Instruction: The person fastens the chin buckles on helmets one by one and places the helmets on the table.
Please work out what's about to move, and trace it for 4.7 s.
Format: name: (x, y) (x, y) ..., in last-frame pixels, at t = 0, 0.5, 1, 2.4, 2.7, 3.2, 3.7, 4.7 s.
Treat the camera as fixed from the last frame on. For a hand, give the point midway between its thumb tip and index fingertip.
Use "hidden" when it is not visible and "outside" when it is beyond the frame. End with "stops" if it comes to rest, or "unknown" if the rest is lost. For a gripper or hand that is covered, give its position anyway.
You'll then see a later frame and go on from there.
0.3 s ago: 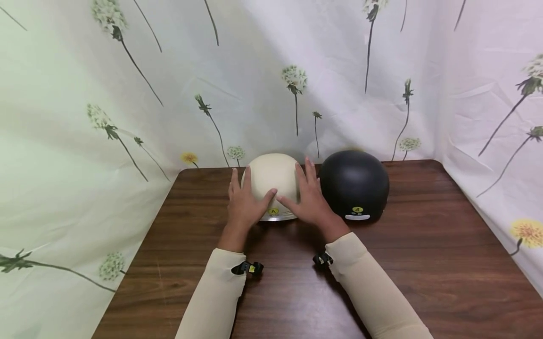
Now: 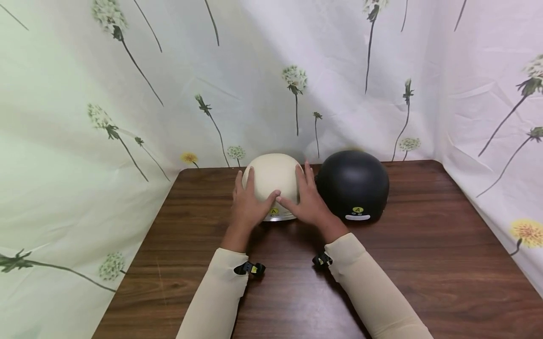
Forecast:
left hand: (254, 178) (255, 179) (253, 179) (253, 174) (255, 171) (251, 171) (246, 171) (253, 174)

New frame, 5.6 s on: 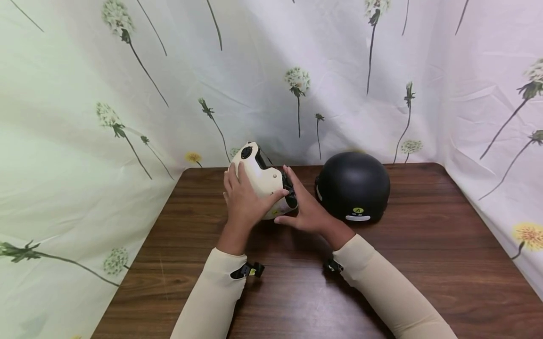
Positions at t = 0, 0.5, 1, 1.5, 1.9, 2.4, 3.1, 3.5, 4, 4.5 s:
cream helmet: (261, 183) (261, 183) (262, 184) (263, 186) (263, 188) (266, 191) (270, 194) stops
left hand: (253, 175) (246, 173) (239, 171) (231, 175) (227, 179) (226, 188) (230, 193) (234, 187) (246, 178) (265, 171)
right hand: (271, 193) (272, 194) (275, 191) (278, 189) (279, 189) (283, 189) (287, 190) (291, 183) (292, 178) (297, 172)

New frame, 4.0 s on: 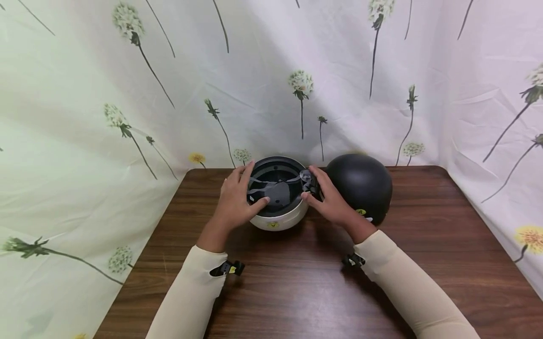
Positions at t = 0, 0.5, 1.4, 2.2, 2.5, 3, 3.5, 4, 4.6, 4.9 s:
left hand: (250, 178) (269, 171) (294, 173) (300, 174) (297, 178) (294, 169) (293, 165) (289, 164) (291, 168) (291, 168)
right hand: (295, 179) (300, 173) (307, 168) (314, 165) (315, 163) (309, 168) (302, 170) (300, 168) stops

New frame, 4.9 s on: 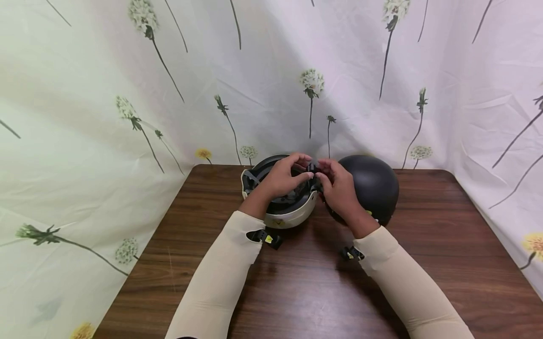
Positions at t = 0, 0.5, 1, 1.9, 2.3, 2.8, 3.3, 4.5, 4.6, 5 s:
left hand: (300, 167) (299, 171) (297, 173) (293, 171) (293, 171) (294, 171) (294, 170) (291, 169) stops
right hand: (306, 167) (305, 166) (309, 168) (312, 182) (312, 183) (319, 175) (319, 176) (311, 167) (309, 166) (310, 162)

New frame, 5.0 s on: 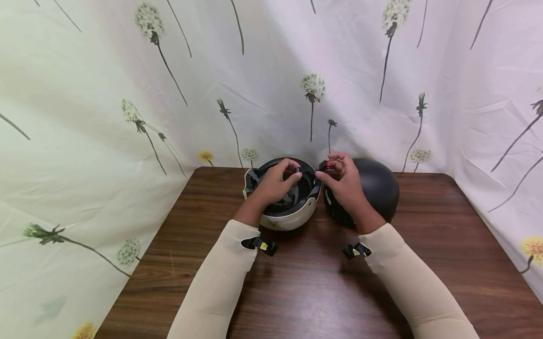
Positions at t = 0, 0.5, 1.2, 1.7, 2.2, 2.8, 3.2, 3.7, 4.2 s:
right hand: (311, 164) (309, 160) (304, 164) (302, 173) (300, 170) (299, 172) (296, 175) (296, 170) (296, 170)

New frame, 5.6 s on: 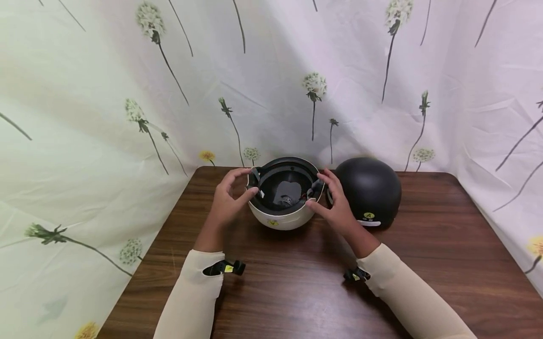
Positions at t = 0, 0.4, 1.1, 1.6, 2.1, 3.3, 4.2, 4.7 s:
cream helmet: (286, 193) (286, 193) (284, 193) (291, 192) (294, 191) stops
left hand: (242, 180) (240, 187) (244, 195) (250, 201) (254, 208) (271, 200) (300, 185) (301, 191)

